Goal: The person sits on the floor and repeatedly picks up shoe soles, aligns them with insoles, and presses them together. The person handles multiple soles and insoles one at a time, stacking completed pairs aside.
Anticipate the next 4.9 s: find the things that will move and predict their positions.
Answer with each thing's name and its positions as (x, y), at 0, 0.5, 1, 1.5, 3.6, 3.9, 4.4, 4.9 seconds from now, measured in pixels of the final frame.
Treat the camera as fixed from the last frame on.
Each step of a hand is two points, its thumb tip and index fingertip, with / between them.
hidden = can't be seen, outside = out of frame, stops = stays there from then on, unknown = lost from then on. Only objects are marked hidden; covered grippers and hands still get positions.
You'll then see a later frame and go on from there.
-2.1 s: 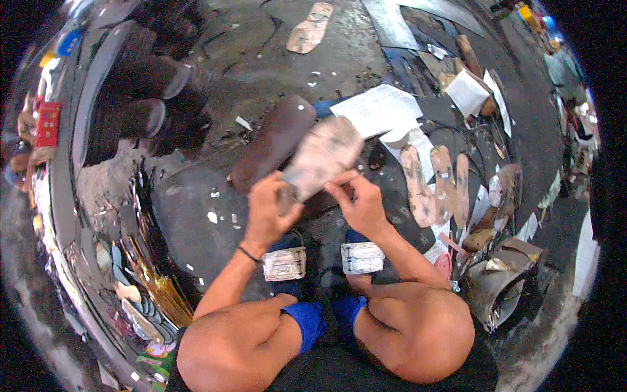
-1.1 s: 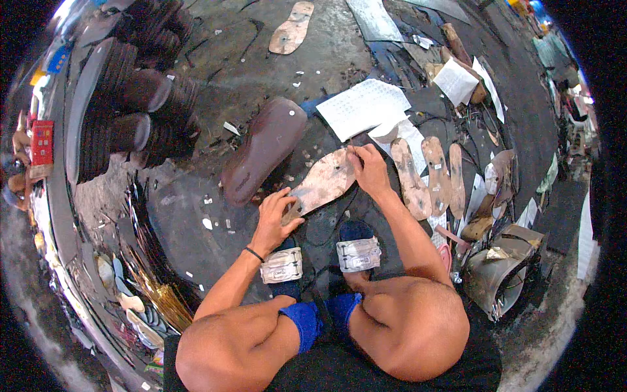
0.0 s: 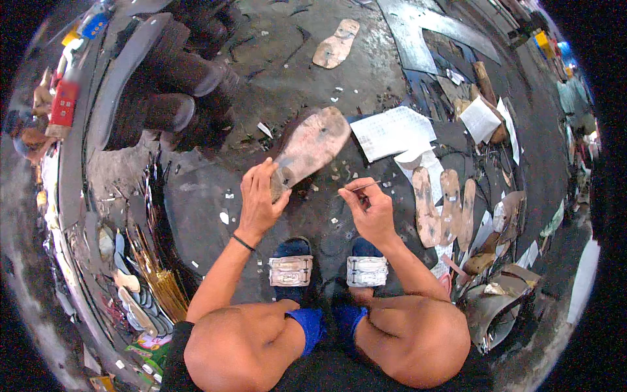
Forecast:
stained tan insole template: (309, 150) (375, 189) stops
stack of brown soles: (292, 137) (318, 155) (297, 177) (274, 200) (95, 141) (98, 120) stops
thin marking pen: (362, 187) (381, 195) (389, 184) hidden hidden hidden hidden hidden
left hand: (289, 193)/(275, 164) (322, 190)/(289, 139) (304, 221)/(270, 180) (279, 244)/(275, 179) (89, 144)/(73, 132) (155, 1)/outside (154, 13)/(155, 12) outside
right hand: (343, 191)/(348, 190) (369, 197)/(373, 196) (375, 179)/(379, 179) (334, 174)/(332, 130) (190, 60)/(193, 60) outside (164, 3)/(184, 6) outside

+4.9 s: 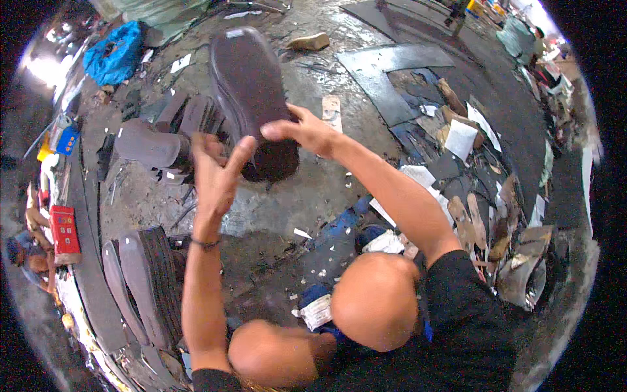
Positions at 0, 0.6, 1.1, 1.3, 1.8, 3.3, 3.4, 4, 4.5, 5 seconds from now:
pale insole template with blue marks: (332, 114) (332, 114) (327, 107) (366, 97) (315, 172) (309, 176) (310, 175) (311, 176) (294, 177) (314, 178)
stack of brown soles: (253, 98) (286, 193) (293, 199) (308, 184) hidden hidden hidden hidden (266, 172) (266, 172)
thin marking pen: hidden hidden hidden hidden hidden (330, 149) (328, 154) (314, 206) (344, 144) (331, 155)
left hand: (248, 139)/(205, 130) (295, 225)/(262, 204) (295, 235)/(263, 214) (314, 224)/(281, 202) (292, 211)/(282, 202) (311, 237)/(303, 219) (312, 234)/(304, 216) (311, 235)/(300, 219) (293, 233)/(276, 216) (314, 234)/(304, 220)
right hand: (263, 133)/(259, 118) (330, 169)/(329, 143) (331, 145)/(327, 137) (395, 96)/(395, 86) (335, 159)/(331, 152) (326, 155)/(324, 151) (324, 158)/(326, 157) (310, 211)/(311, 208) (337, 148)/(335, 145) (331, 159)/(330, 153)

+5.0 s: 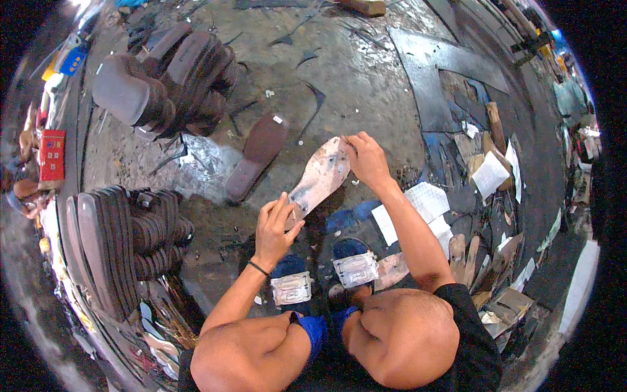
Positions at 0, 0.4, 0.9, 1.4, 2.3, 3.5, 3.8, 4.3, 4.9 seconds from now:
pale insole template with blue marks: (319, 179) (316, 180) (285, 162) (319, 177) (322, 171) (323, 171) (321, 171) (318, 178) (314, 181)
thin marking pen: (349, 141) (340, 155) (326, 177) (347, 142) (314, 200) (312, 196) (311, 195) (343, 145) (332, 151)
left hand: (300, 224)/(293, 206) (299, 225)/(292, 204) (272, 212)/(253, 188) (302, 223)/(293, 202) (295, 211)/(286, 190) (300, 219)/(291, 200) (295, 218)/(290, 196) (302, 221)/(295, 202) (303, 216)/(296, 199)
right hand: (347, 146)/(348, 138) (311, 170)/(316, 167) (311, 183)/(315, 181) (347, 146)/(344, 140) (308, 197)/(313, 193) (295, 188)/(298, 184) (306, 196)/(310, 191) (343, 150)/(340, 141) (326, 154)/(330, 151)

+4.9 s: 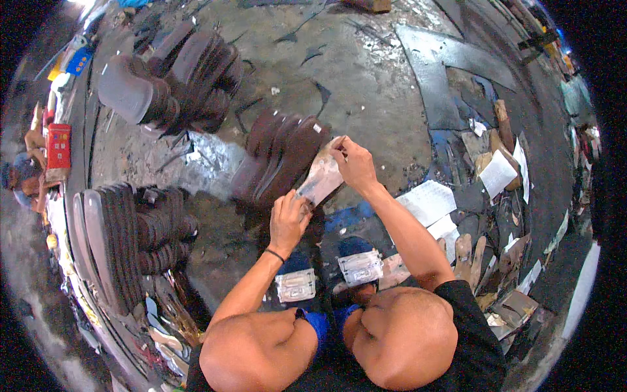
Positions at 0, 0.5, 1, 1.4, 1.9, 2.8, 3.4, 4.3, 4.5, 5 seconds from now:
pale insole template with blue marks: (321, 177) (335, 172) (353, 197) stops
stack of brown soles: (279, 159) (279, 159) (291, 152) (326, 158) (302, 155) (281, 179) (291, 187) (291, 187) (291, 187) (310, 185)
crisscrossed pile of brown soles: (199, 76) (199, 76) (199, 76) (199, 76) (199, 76) (199, 76) (199, 76) (255, 30) (238, 31) (240, 24)
thin marking pen: (339, 147) (324, 196) (352, 185) (348, 199) (367, 189) (383, 172) (373, 179) (373, 194) (370, 192) (362, 186)
left hand: (309, 213)/(302, 196) (312, 217)/(307, 201) (302, 172)/(259, 132) (318, 185)/(280, 147) (323, 190)/(285, 157) (291, 213)/(256, 187) (255, 155)/(209, 152) (268, 84)/(221, 79) (249, 91)/(209, 82) (319, 210)/(284, 192)
right hand: (333, 150)/(336, 147) (315, 197)/(318, 192) (335, 189)/(341, 185) (336, 200)/(342, 195) (353, 191)/(359, 189) (363, 180)/(369, 177) (370, 185)/(366, 181) (372, 200)/(368, 194) (361, 201)/(359, 195) (358, 189)/(355, 185)

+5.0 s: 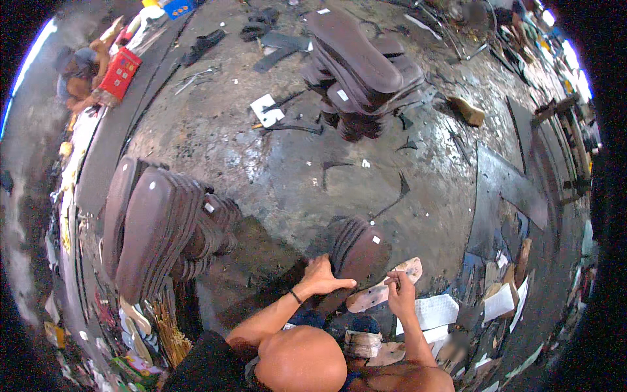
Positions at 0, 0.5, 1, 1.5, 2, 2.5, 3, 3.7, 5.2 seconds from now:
pale insole template with blue marks: (382, 288) (382, 288) (385, 285) (374, 277) (398, 278) (462, 275) (472, 275) (376, 264) (344, 229)
stack of brown soles: (355, 260) (287, 145) (305, 158) stops
stack of brown soles: (353, 54) (353, 54) (359, 59) (373, 51) (369, 247) (365, 264) (375, 253) stops
thin marking pen: (395, 279) (406, 285) hidden hidden hidden hidden hidden (417, 252) (426, 266)
left hand: (352, 284)/(326, 252) (288, 136)/(284, 148) (353, 51)/(306, 65) (354, 41)/(349, 49) (336, 262)/(329, 225) (333, 278)/(327, 236) (374, 266)/(380, 234) (339, 296)/(348, 278) (323, 261)/(316, 238)
right hand: (391, 280)/(390, 276) (400, 287)/(399, 281) (411, 271)/(434, 261) (393, 263)/(411, 257) (419, 269)/(430, 263) (470, 270)/(483, 264) (498, 275)/(514, 262) (412, 255)/(415, 247) (412, 266)/(414, 263)

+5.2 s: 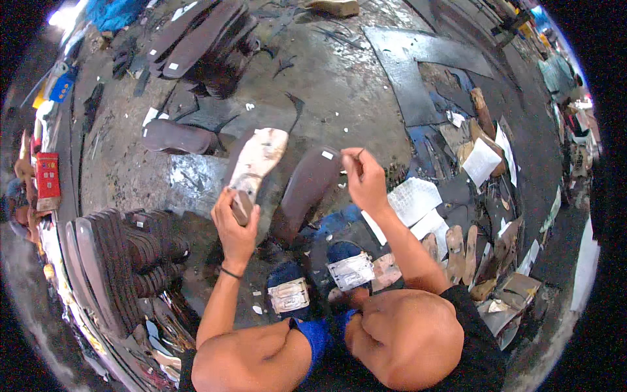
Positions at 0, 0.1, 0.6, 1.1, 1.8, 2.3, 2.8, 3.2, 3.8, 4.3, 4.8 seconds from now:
pale insole template with blue marks: (255, 169) (302, 180) (308, 181) (307, 181) (276, 172) (311, 181) (313, 174) (281, 167) (308, 178) (311, 173) (268, 160)
thin marking pen: (355, 155) (358, 146) (347, 148) (350, 150) (354, 154) (347, 148) (333, 163) (319, 176) (343, 148) (336, 158) (327, 170)
left hand: (255, 209)/(233, 191) (287, 229)/(271, 210) (300, 230)/(289, 211) (300, 229)/(288, 210) (275, 215)/(255, 196) (300, 227)/(289, 207) (303, 226)/(286, 206) (276, 213)/(260, 195) (301, 224)/(291, 205) (300, 224)/(290, 205) (266, 208)/(245, 190)
right hand: (338, 164)/(340, 160) (348, 150)/(348, 144) (339, 153)/(339, 147) (300, 178)/(303, 174) (344, 157)/(344, 153) (340, 153)/(340, 144) (288, 192)/(291, 189) (310, 183)/(312, 181) (338, 153)/(339, 149) (288, 188)/(291, 184) (310, 177)/(314, 174)

